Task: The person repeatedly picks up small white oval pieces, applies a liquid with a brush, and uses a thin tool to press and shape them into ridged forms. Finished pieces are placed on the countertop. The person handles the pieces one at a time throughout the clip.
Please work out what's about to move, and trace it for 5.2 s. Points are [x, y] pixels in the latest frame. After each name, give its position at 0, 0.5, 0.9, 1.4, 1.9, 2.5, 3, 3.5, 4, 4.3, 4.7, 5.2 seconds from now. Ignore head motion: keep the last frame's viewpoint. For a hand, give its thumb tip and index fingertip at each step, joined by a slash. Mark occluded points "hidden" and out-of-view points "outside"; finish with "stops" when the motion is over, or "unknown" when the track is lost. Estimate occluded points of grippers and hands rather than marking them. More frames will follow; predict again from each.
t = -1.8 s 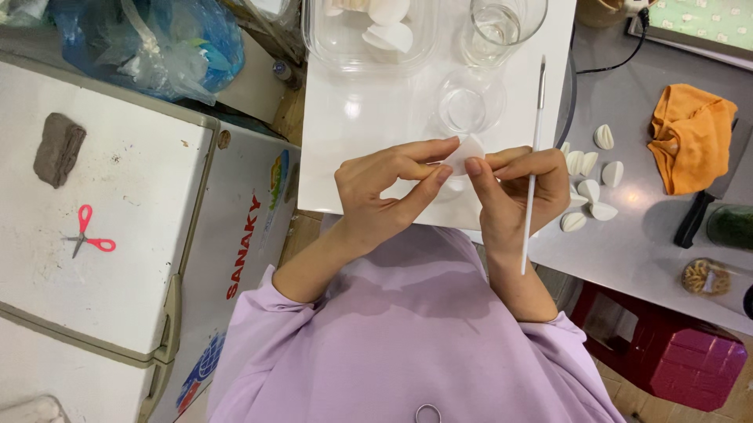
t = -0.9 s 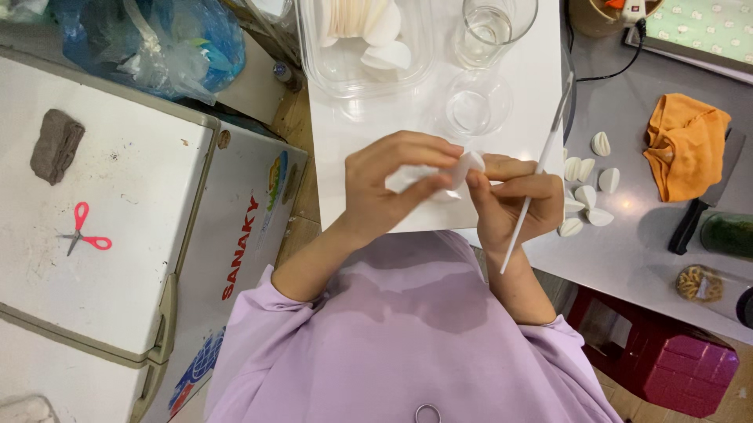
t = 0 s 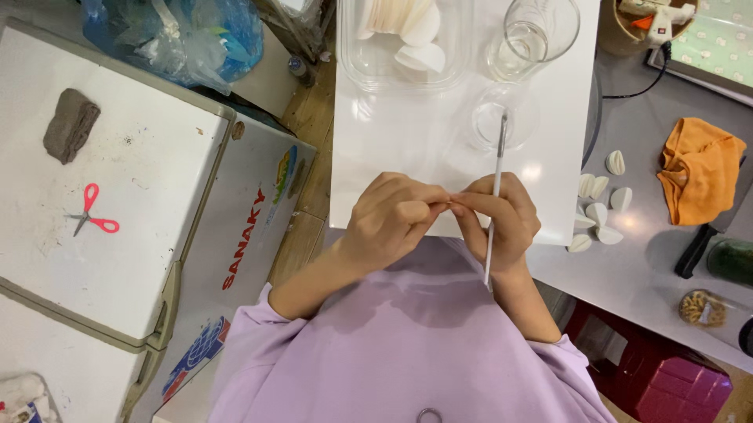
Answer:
white-handled brush: [495, 197] [501, 204] [493, 212] [511, 198] [520, 201] [514, 200] [504, 197] [503, 199] [519, 194] [517, 194] [496, 189] [510, 201]
white folded oval piece: [465, 191] [442, 200] [439, 195] [445, 194] [452, 193] stops
white oval piece: [421, 58] [421, 58] [425, 59] [476, 183] [482, 184] [473, 186] [461, 188] [458, 189] [477, 184] [473, 184] [477, 214] [465, 196]
white oval piece: hidden hidden hidden hidden hidden hidden [439, 164] [434, 167] [420, 156] [444, 182] hidden hidden
left hand: [448, 203]/[428, 206] [428, 187]/[431, 176] [394, 57]/[399, 56] [446, 183]/[438, 187] [438, 49]/[415, 45] [446, 44]/[424, 44] [448, 172]/[454, 158] [442, 176]/[445, 161] [429, 158]/[424, 133] [444, 177]/[455, 158] [449, 197]/[453, 204] [457, 195]/[452, 187]
right hand: [449, 196]/[464, 193] [463, 194]/[472, 192] [460, 198]/[466, 197] [488, 197]/[490, 172] [487, 185]/[495, 183] [479, 185]/[485, 183] [471, 194]/[475, 182] [480, 204]/[477, 186] [494, 179]/[490, 172] [491, 181]/[487, 175] [525, 206]/[496, 209] [470, 194]/[481, 190]

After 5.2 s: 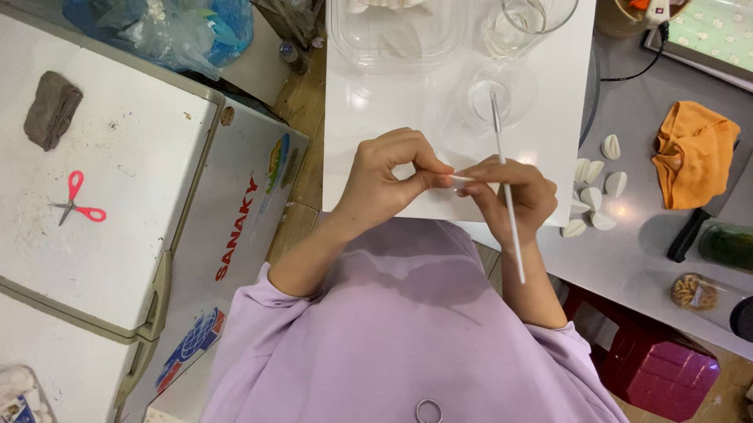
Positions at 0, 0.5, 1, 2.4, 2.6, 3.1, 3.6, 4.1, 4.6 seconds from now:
white-handled brush: [507, 186] [503, 168] [492, 160] outside [615, 8] [557, 213] [571, 217] [477, 184] [503, 178]
white folded oval piece: [448, 175] [448, 175] [448, 175] [448, 175] [448, 175] [448, 175] [448, 175] [448, 172] [464, 175]
white oval piece: [461, 181] [464, 191] [452, 183] [388, 161] [391, 152] [436, 181] [431, 176] [367, 150] [396, 162]
left hand: [454, 180]/[448, 172] [447, 217]/[441, 193] [446, 207]/[420, 180] [358, 171]/[382, 156] [360, 161]/[386, 150] [402, 178]/[431, 172] [395, 173]/[426, 167] [329, 155]/[369, 139] [358, 171]/[398, 154]
right hand: [467, 180]/[478, 175] [479, 165]/[474, 162] [469, 163]/[472, 158] outside [604, 7]/[589, 22] [512, 221]/[500, 192] [517, 205]/[512, 184] [447, 190]/[458, 170] [482, 178]/[479, 171]

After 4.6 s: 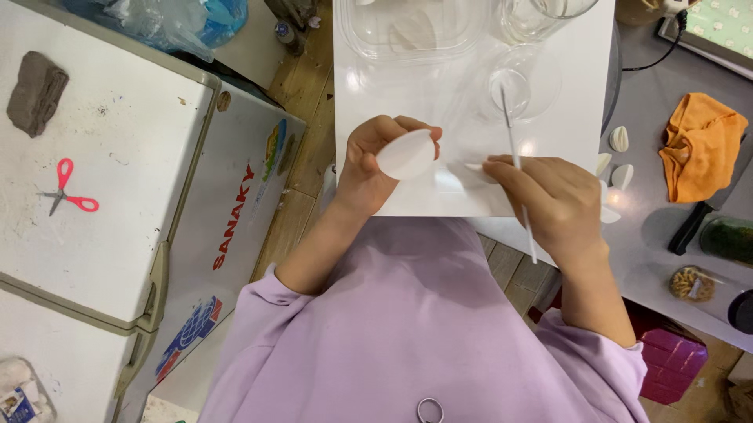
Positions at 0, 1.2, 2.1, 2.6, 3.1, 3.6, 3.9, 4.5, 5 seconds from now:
white-handled brush: [518, 174] [519, 199] [538, 169] [649, 29] [667, 118] [569, 195] [536, 233] [513, 167] [544, 170]
white folded oval piece: [478, 170] [479, 187] hidden hidden hidden hidden hidden hidden hidden
white oval piece: [406, 155] [470, 185] [467, 174] [448, 160] [417, 141] [425, 159] [424, 153] [478, 191] [499, 171]
left hand: [367, 163]/[407, 145] [452, 207]/[462, 173] [472, 178]/[468, 169] [436, 160]/[436, 141] [409, 138]/[413, 121] [414, 152]/[425, 133] [411, 147]/[420, 127] [441, 169]/[446, 158] [428, 141]/[418, 140]
right hand: [495, 173]/[492, 166] [480, 186]/[484, 195] [479, 171]/[493, 156] [605, 25]/[590, 16] [594, 92]/[572, 89] [533, 183]/[523, 169] [511, 224]/[494, 213] [486, 180]/[484, 173] [512, 173]/[524, 169]

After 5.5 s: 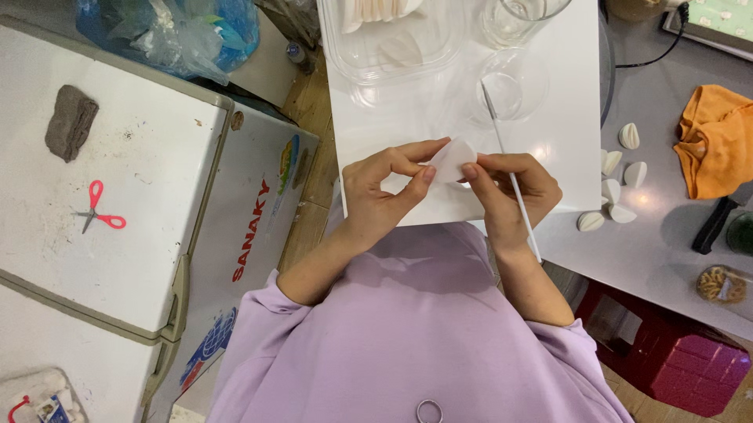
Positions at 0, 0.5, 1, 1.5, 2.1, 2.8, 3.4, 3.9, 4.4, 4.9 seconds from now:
white-handled brush: [511, 170] [510, 170] [492, 174] [496, 171] [500, 169] [493, 172] [514, 166] [508, 176] [512, 180] [509, 185]
white oval piece: [453, 161] [457, 161] [446, 164] [445, 185] [454, 181] [448, 187] [457, 169] [458, 190] [456, 196] [460, 200]
left hand: [432, 167]/[422, 174] [442, 175]/[430, 180] [430, 165]/[405, 134] [442, 183]/[445, 162] [451, 199]/[450, 158] [450, 201]/[443, 164] [467, 186]/[464, 138] [454, 223]/[456, 161] [452, 235]/[465, 174] [455, 236]/[467, 183]
right hand: [469, 163]/[479, 160] [469, 160]/[479, 156] [453, 170]/[464, 164] [441, 201]/[462, 179] [466, 170]/[472, 167] [461, 175]/[465, 171] [469, 159]/[486, 149] [483, 215]/[498, 187] [476, 213]/[498, 189] [476, 210]/[498, 192]

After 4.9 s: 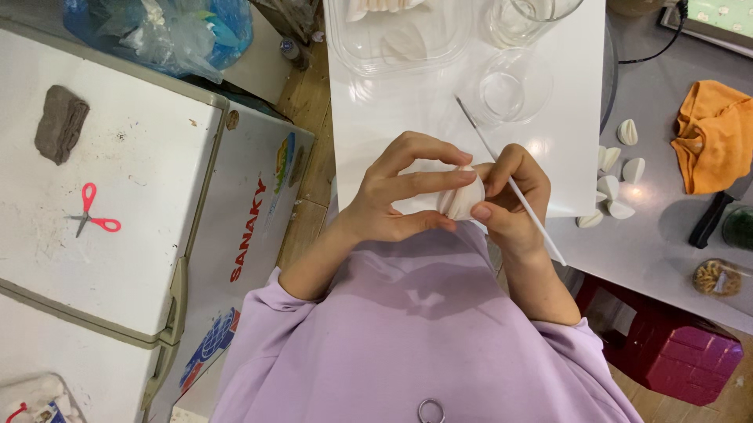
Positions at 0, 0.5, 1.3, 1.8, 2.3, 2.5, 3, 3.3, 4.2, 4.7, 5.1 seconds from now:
white-handled brush: [509, 180] [509, 179] [606, 227] [648, 229] [701, 218] [690, 202] [654, 204] [540, 175] [519, 164] [512, 165] [514, 183]
white oval piece: [461, 196] [461, 196] [560, 189] [643, 215] [640, 208] stops
white oval piece: hidden hidden hidden hidden outside outside [399, 45] [471, 179] [475, 179] [473, 188] [476, 224]
left hand: [455, 232]/[468, 179] [453, 232]/[467, 179] [458, 246]/[461, 156] [391, 146]/[387, 117] [415, 17]/outside [414, 17]/outside [428, 55]/[418, 53] [458, 162]/[474, 147] [449, 175]/[458, 143] [450, 182]/[460, 151] [451, 212]/[459, 195]
right hand: [477, 206]/[498, 187] [476, 212]/[498, 189] [566, 211]/[584, 199] [640, 200]/[660, 215] [707, 187]/[706, 174] [677, 180]/[677, 166] [604, 177]/[615, 172] [502, 179]/[498, 163] [500, 166]/[489, 163] [492, 172]/[489, 172] [509, 216]/[500, 210]

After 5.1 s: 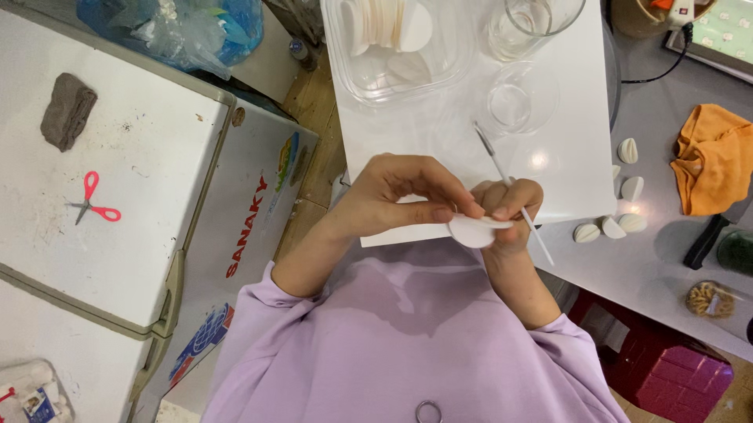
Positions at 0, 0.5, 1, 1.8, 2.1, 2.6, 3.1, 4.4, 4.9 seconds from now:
white-handled brush: [513, 193] [543, 185] [558, 199] [640, 100] outside [589, 204] [596, 213] [556, 205] [544, 201]
white oval piece: [474, 230] [492, 192] [478, 209] [442, 203] [428, 191] [443, 195] [445, 204] [420, 161] [414, 159]
left hand: [451, 217]/[460, 201] [470, 228]/[481, 224] [470, 240]/[465, 196] [427, 219]/[439, 194] [408, 202]/[423, 182] [405, 196]/[439, 185] [411, 204]/[442, 193] [418, 162]/[467, 138] [408, 162]/[458, 136]
right hand: [507, 225]/[499, 218] [504, 205]/[515, 184] [499, 221]/[512, 197] [671, 115]/[630, 67] outside [561, 217]/[528, 194] [565, 224]/[534, 196] [512, 184]/[502, 173] [505, 186]/[496, 177]

